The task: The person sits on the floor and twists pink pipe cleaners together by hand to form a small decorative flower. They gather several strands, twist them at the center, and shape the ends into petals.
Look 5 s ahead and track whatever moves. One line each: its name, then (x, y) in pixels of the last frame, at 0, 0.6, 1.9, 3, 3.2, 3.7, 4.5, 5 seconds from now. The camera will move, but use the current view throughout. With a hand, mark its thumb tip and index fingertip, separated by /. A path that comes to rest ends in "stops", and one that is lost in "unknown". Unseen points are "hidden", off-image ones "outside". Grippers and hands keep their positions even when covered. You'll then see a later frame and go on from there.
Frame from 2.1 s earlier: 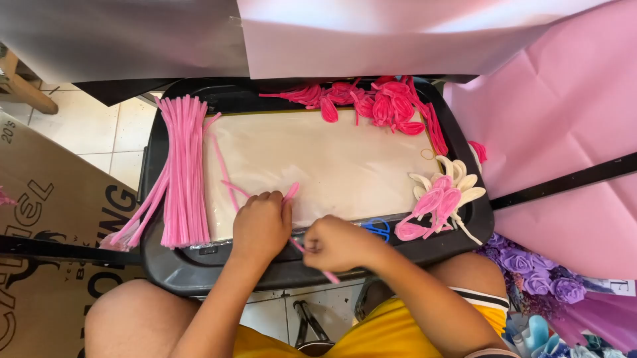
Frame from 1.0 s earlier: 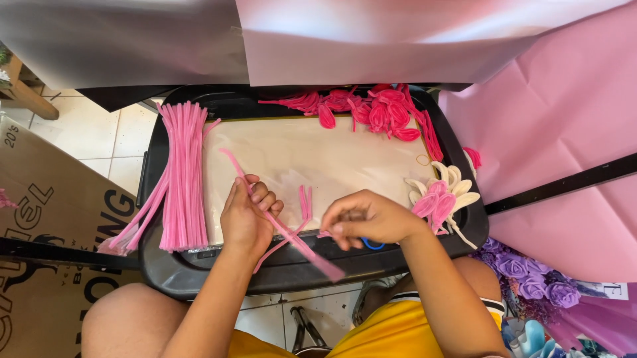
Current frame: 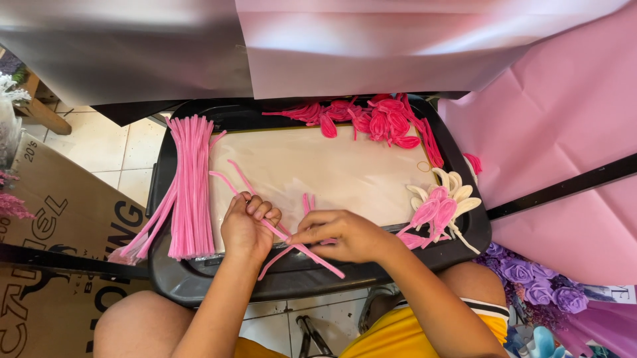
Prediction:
long pink pipe cleaner: (275, 231) (295, 247) (320, 214) (325, 230) (325, 232) (322, 236) (322, 237) (322, 231)
left hand: (241, 197)/(246, 196) (275, 190)/(291, 186) (315, 212)/(325, 209) (318, 212)/(328, 206) (319, 213)/(331, 210) (316, 211)/(330, 217) (317, 210)/(330, 222) (312, 208)/(322, 226)
right hand: (307, 249)/(288, 243) (307, 219)/(327, 246) (330, 187)/(327, 188) (320, 196)/(318, 200) (320, 196)/(319, 201) (320, 202)/(328, 190) (315, 201)/(324, 189) (311, 202)/(311, 201)

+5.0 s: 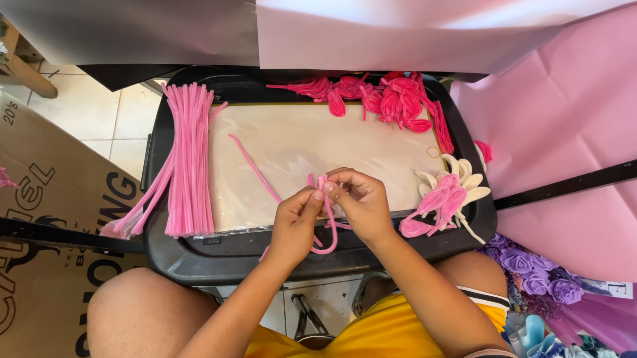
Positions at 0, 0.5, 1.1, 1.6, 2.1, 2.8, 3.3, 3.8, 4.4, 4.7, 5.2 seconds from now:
long pink pipe cleaner: (329, 216) (335, 216) (327, 227) (329, 232) (326, 219) (328, 216) (312, 217) (292, 208) (290, 200) (312, 196) (277, 176)
left hand: (320, 192)/(330, 211) (324, 193)/(335, 210) (321, 206)/(322, 199) (317, 201)/(317, 201) (311, 191)/(311, 189) (323, 195)/(331, 194) (293, 184)/(294, 195) (265, 173)/(268, 181) (284, 173)/(293, 174) (316, 187)/(317, 179) (275, 169)/(277, 164)
right hand: (320, 186)/(320, 184) (323, 186)/(325, 189) (314, 212)/(341, 195) (320, 215)/(319, 210) (315, 205)/(321, 228) (326, 204)/(328, 228) (321, 225)/(330, 242) (316, 224)/(330, 254) (319, 225)/(322, 219) (318, 216)/(315, 217) (320, 205)/(313, 190)

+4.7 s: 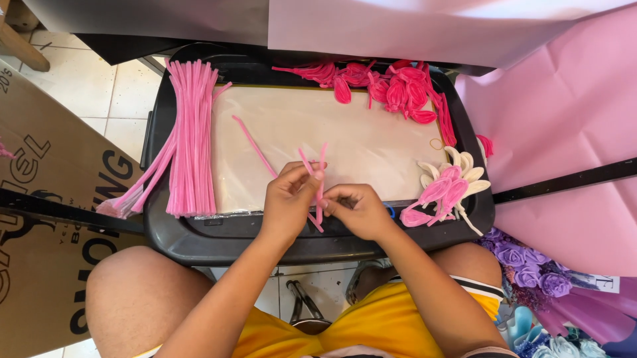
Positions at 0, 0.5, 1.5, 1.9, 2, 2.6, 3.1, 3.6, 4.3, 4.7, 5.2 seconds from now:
long pink pipe cleaner: (317, 182) (284, 160) (301, 189) (297, 184) (300, 188) (305, 190) (298, 186) (298, 188) (309, 192) (327, 201) (326, 198)
folded pink pipe cleaner: (316, 172) (316, 172) (328, 179) (328, 176) (331, 180) (335, 188) (330, 193) (326, 192) (343, 215) (341, 220) (332, 217)
left hand: (322, 172)/(323, 165) (281, 153)/(284, 147) (328, 190)/(326, 185) (320, 187)/(320, 185) (324, 191)/(325, 190) (335, 190)/(333, 183) (319, 182)/(322, 186) (319, 181)/(319, 190) (315, 178)/(340, 182) (336, 189)/(359, 189) (335, 186)/(354, 181)
right hand: (321, 203)/(318, 203) (323, 192)/(317, 176) (326, 199)/(333, 181) (333, 193)/(337, 168) (333, 196)/(334, 168) (335, 185)/(336, 184) (337, 184)/(335, 182) (330, 191)/(325, 188) (345, 211)/(336, 212) (346, 211)/(330, 211) (332, 216)/(333, 198)

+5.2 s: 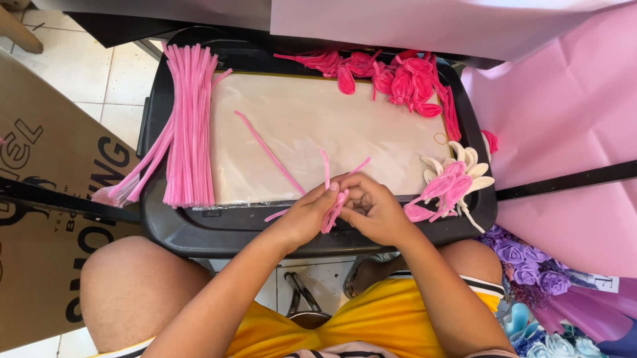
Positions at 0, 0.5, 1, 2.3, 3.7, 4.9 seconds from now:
long pink pipe cleaner: (328, 191) (322, 185) (319, 187) (303, 176) (343, 177) (317, 179)
folded pink pipe cleaner: (334, 211) (334, 203) (326, 216) (324, 206) (343, 200) (333, 199)
left hand: (338, 179)/(358, 175) (333, 177)/(345, 189) (320, 175)/(337, 188) (308, 165)/(315, 173) (341, 204)/(340, 213) (324, 185)/(341, 181)
right hand: (334, 210)/(336, 191) (326, 207)/(324, 211) (328, 217)/(327, 224) (330, 206)/(327, 205) (349, 188)/(341, 195) (342, 197)/(334, 194)

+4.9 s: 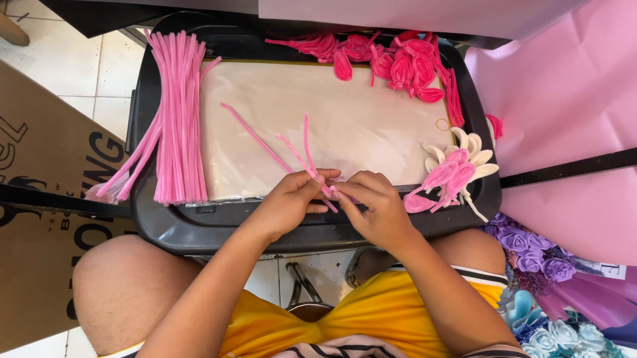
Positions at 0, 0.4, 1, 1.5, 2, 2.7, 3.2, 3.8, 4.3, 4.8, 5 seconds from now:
long pink pipe cleaner: (313, 171) (308, 167) (312, 170) (311, 172) (309, 172) (308, 166) (303, 158) (293, 153) (280, 162) (280, 154) (304, 141)
folded pink pipe cleaner: (329, 192) (326, 186) (325, 191) (322, 191) (331, 191) (331, 192) (329, 186) (318, 185) (302, 198) (310, 193) (321, 182)
left hand: (320, 178)/(339, 173) (312, 169)/(334, 166) (319, 174)/(335, 171) (320, 176)/(332, 184) (323, 175)/(330, 188) (318, 171)/(326, 172) (315, 162)/(324, 164) (301, 155)/(313, 160) (272, 134)/(284, 155) (263, 133)/(292, 136) (306, 157)/(326, 164)
right hand: (339, 190)/(331, 187) (339, 191)/(333, 190) (335, 192)/(327, 188) (328, 189)/(322, 189) (329, 189)/(327, 190) (326, 196)/(326, 189) (333, 186)/(344, 204) (331, 197)/(337, 220) (316, 211)/(330, 241) (326, 200)/(339, 235) (328, 180)/(339, 214)

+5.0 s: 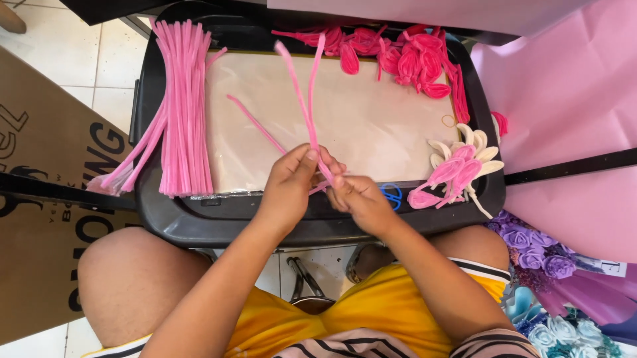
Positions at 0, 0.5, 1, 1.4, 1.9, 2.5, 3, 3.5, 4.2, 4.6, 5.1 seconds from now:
long pink pipe cleaner: (313, 134) (298, 132) (315, 136) (303, 145) (328, 164) (337, 165) (342, 166) (343, 170) (329, 156) (327, 155) (347, 166)
folded pink pipe cleaner: (328, 176) (315, 178) (328, 180) (342, 182) (342, 203) (339, 201) (351, 206) (350, 208) hidden hidden hidden
short pink pipe cleaner piece: (352, 194) (347, 194) (368, 178) (369, 167) (355, 170) (346, 176) (350, 175) (346, 180) (343, 176) (340, 178) (352, 185)
left hand: (314, 150)/(334, 158) (295, 143)/(314, 155) (316, 152)/(330, 151) (325, 161)/(321, 157) (333, 179)/(333, 177) (335, 180)/(335, 177) (346, 185)/(344, 182) (350, 183)/(349, 177) (343, 174)/(344, 169) (343, 174)/(343, 170) (352, 180)/(355, 174)
right hand: (336, 174)/(346, 209) (353, 195)/(349, 195) (374, 179)/(363, 172) (362, 170)/(362, 168) (355, 169)/(354, 165) (345, 173)/(343, 176) (356, 173)/(359, 191) (354, 187)/(353, 193) (350, 181)/(343, 196) (346, 188)/(350, 207) (352, 192)/(354, 203)

